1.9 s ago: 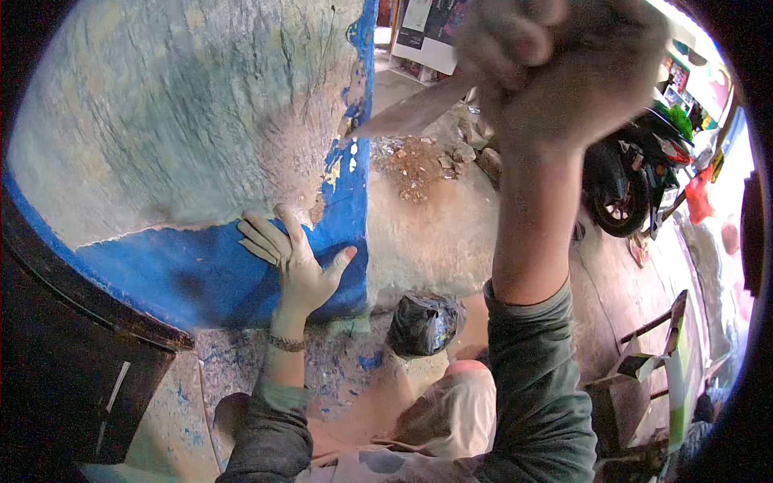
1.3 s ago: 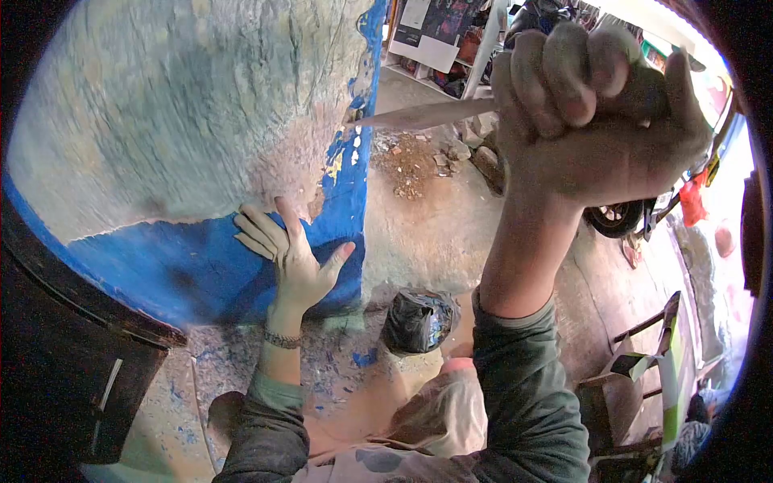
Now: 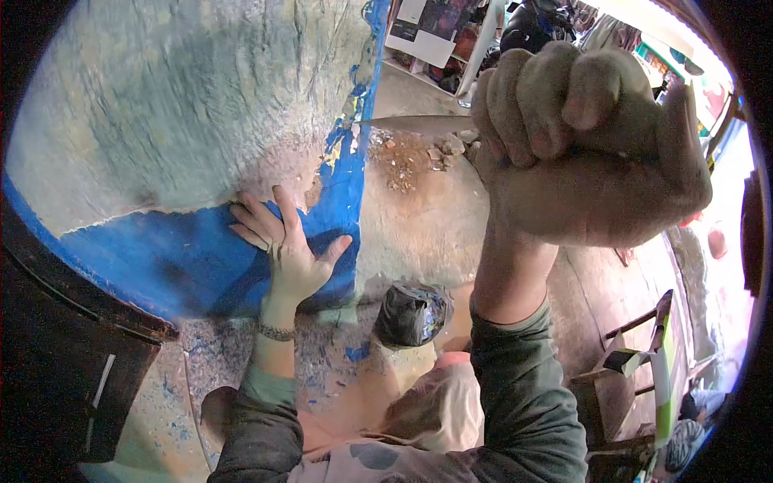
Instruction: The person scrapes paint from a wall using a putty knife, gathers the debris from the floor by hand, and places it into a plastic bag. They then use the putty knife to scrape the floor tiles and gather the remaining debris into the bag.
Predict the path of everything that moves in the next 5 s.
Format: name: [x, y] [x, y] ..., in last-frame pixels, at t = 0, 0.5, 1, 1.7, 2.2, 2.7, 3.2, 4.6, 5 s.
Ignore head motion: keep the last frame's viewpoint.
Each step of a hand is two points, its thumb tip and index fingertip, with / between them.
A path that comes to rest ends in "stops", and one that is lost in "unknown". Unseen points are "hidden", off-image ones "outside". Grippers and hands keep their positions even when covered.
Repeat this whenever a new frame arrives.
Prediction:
putty knife with yellow handle: [457, 124] [463, 125] [458, 126] [465, 131] [461, 133] [455, 135] [445, 136] [458, 160] [464, 208]
right hand: [699, 107]/[585, 130] [701, 138]/[607, 163] [689, 82]/[591, 98] [718, 124]/[605, 154] [696, 109]/[600, 141] [693, 185]/[627, 179] [705, 191]/[634, 188] [637, 145]/[583, 156] [594, 228]/[553, 230]

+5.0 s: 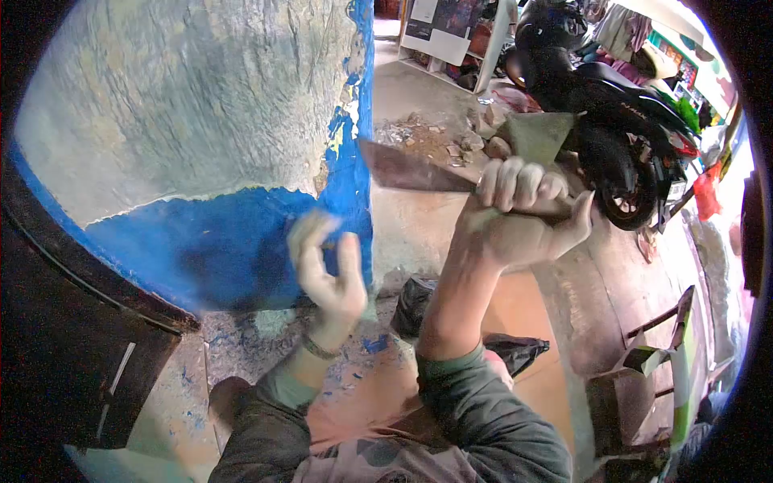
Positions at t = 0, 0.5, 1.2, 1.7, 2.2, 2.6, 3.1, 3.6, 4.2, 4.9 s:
putty knife with yellow handle: [457, 182] [385, 230] [368, 236] [367, 230] [368, 222] [385, 217] [374, 222] [378, 219] [373, 215] [372, 199]
left hand: [354, 232]/[337, 216] [359, 221]/[374, 214] [358, 195]/[382, 212] [359, 192]/[372, 214] [363, 178]/[372, 208] [380, 174]/[393, 203] [367, 177]/[373, 213] [371, 181]/[375, 206] [373, 171]/[376, 191] [371, 204]/[382, 230]
right hand: [592, 199]/[545, 199] [466, 237]/[433, 222] [384, 262]/[353, 262] [382, 257]/[359, 278] [386, 241]/[361, 276] [398, 246]/[366, 266] [381, 250]/[355, 274] [384, 250]/[356, 272] [375, 241]/[345, 263] [376, 241]/[354, 266]

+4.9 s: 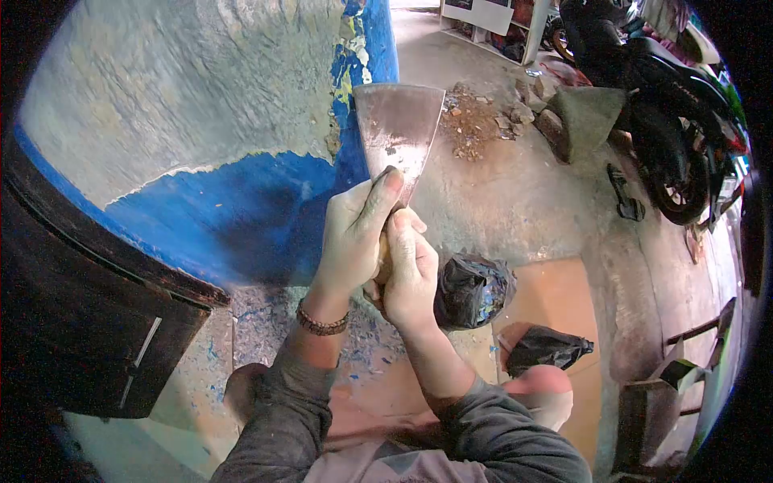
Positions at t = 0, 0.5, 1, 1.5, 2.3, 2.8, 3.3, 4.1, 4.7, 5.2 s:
putty knife with yellow handle: [396, 163] [392, 142] [321, 189] [344, 161] [344, 161] [352, 167] [339, 129] [340, 167] [341, 163] [340, 157]
left hand: [393, 169]/[409, 203] [391, 146]/[407, 190] [327, 189]/[355, 214] [354, 162]/[374, 188] [358, 166]/[377, 183] [371, 173]/[387, 192] [356, 132]/[380, 154] [361, 171]/[375, 189] [352, 169]/[371, 179] [357, 158]/[373, 182]
right hand: [402, 217]/[374, 246] [407, 198]/[374, 238] [350, 229]/[337, 263] [385, 205]/[364, 245] [387, 202]/[367, 245] [390, 221]/[372, 247] [381, 191]/[363, 197] [375, 217]/[361, 237] [372, 217]/[358, 234] [367, 211]/[353, 222]

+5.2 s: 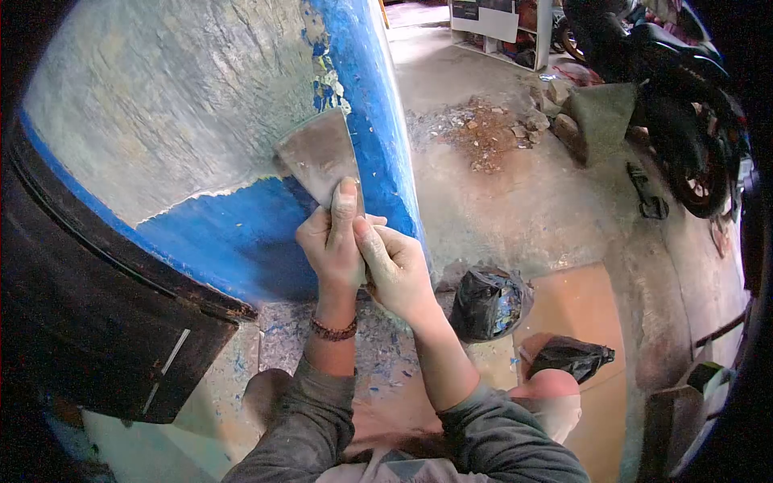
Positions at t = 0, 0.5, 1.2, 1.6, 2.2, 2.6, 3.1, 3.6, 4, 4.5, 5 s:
putty knife with yellow handle: [333, 178] [380, 172] [385, 164] [408, 161] [435, 121] [402, 149] [402, 126] [314, 117] [468, 217] [541, 250] [498, 227]
left hand: [344, 178]/[366, 199] [389, 179]/[408, 196] [380, 164]/[397, 183] [409, 176]/[409, 192] [427, 209]/[381, 152] [448, 221]/[391, 154] [455, 235]/[405, 160] [446, 248]/[398, 161] [382, 219]/[386, 240] [446, 261]/[437, 266] [485, 314]/[459, 292]
right hand: [359, 224]/[351, 236] [409, 211]/[395, 233] [389, 226]/[378, 203] [422, 209]/[402, 192] [470, 157]/[462, 125] [456, 184]/[456, 157] [453, 120]/[423, 92] [311, 87]/[322, 77] [495, 221]/[496, 202] [541, 263]/[550, 254] [501, 238]/[504, 225]

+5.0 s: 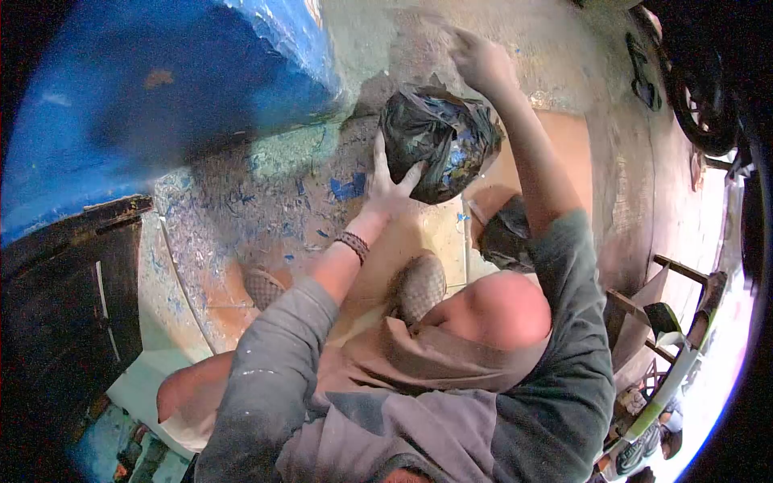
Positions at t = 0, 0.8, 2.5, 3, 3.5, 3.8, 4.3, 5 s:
putty knife with yellow handle: [449, 34] [379, 150] [302, 237] [245, 222] [240, 226] [257, 186] [218, 195] [257, 183]
open black plastic bag of paint chips: [440, 142] [499, 144] stops
pile of blue paint chips: [260, 199] [260, 199] [245, 209] [251, 201] [232, 210] [222, 236] [212, 226] [215, 225]
left hand: [422, 163]/[382, 124] [388, 264]/[377, 250] [147, 231]/[137, 240] [151, 209]/[139, 221] [153, 241]/[138, 247] [230, 350]/[216, 355] [176, 278]/[172, 279] [168, 224]/[153, 217]
right hand: [453, 50]/[460, 32] [385, 174]/[385, 167] [275, 259]/[298, 248] [219, 248]/[235, 235] [218, 255]/[230, 240] [244, 218]/[254, 207] [201, 226]/[212, 217] [236, 212]/[249, 200]

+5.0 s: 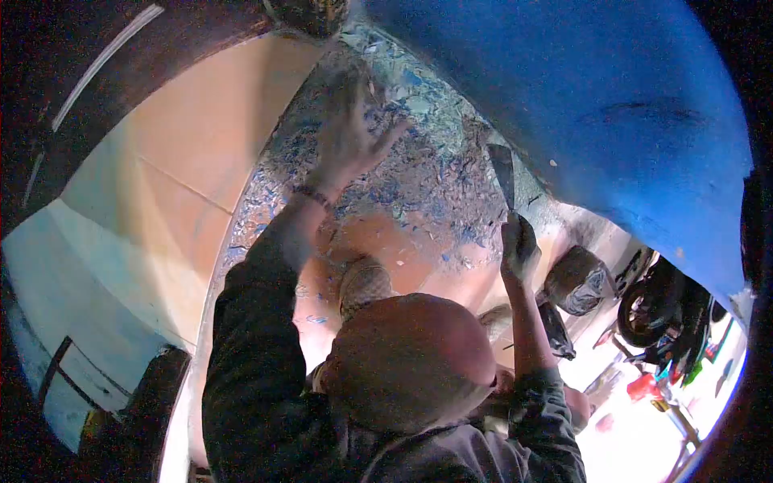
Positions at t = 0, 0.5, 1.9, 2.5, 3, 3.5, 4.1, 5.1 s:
putty knife with yellow handle: [507, 193] [427, 169] [543, 257] [549, 265] [540, 286] stops
small black plastic bag: [554, 330] [554, 330] [554, 330] [554, 330] [554, 330] [571, 351] [625, 333] [592, 287]
pile of blue paint chips: [405, 163] [347, 165] [428, 161] [449, 171] [491, 202] [579, 303] stops
left hand: [406, 121]/[358, 68] [326, 239]/[282, 219] [346, 148]/[329, 137] [406, 132]/[374, 108] [448, 197]/[453, 166] [588, 293]/[597, 275] [511, 318]/[520, 309] [562, 319]/[566, 308]
right hand: [511, 220]/[514, 214] [456, 207]/[460, 189] [535, 272]/[540, 271] [540, 274]/[541, 279] [575, 327]/[577, 317] [590, 365]/[593, 357] [649, 329]/[650, 325] [538, 333]/[537, 331]

